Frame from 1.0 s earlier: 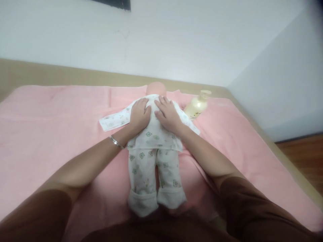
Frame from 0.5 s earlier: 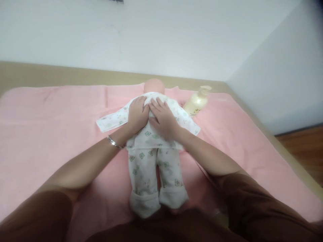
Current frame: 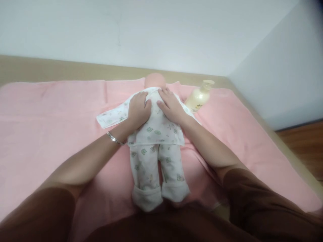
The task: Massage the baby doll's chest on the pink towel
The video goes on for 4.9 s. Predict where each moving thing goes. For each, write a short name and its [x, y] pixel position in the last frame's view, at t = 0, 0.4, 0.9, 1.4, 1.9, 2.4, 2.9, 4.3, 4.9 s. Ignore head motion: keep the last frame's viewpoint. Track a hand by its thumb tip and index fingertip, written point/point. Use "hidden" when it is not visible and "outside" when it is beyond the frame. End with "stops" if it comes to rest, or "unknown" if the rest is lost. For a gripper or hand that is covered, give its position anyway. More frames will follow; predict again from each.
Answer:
right hand: [157, 100]/[158, 90] [159, 104]/[159, 94] [158, 99]/[160, 94] [158, 105]/[157, 98] [158, 106]/[160, 96] [161, 98]/[160, 98] [159, 105]/[158, 105] [158, 100]/[159, 91] [155, 110]/[155, 101]

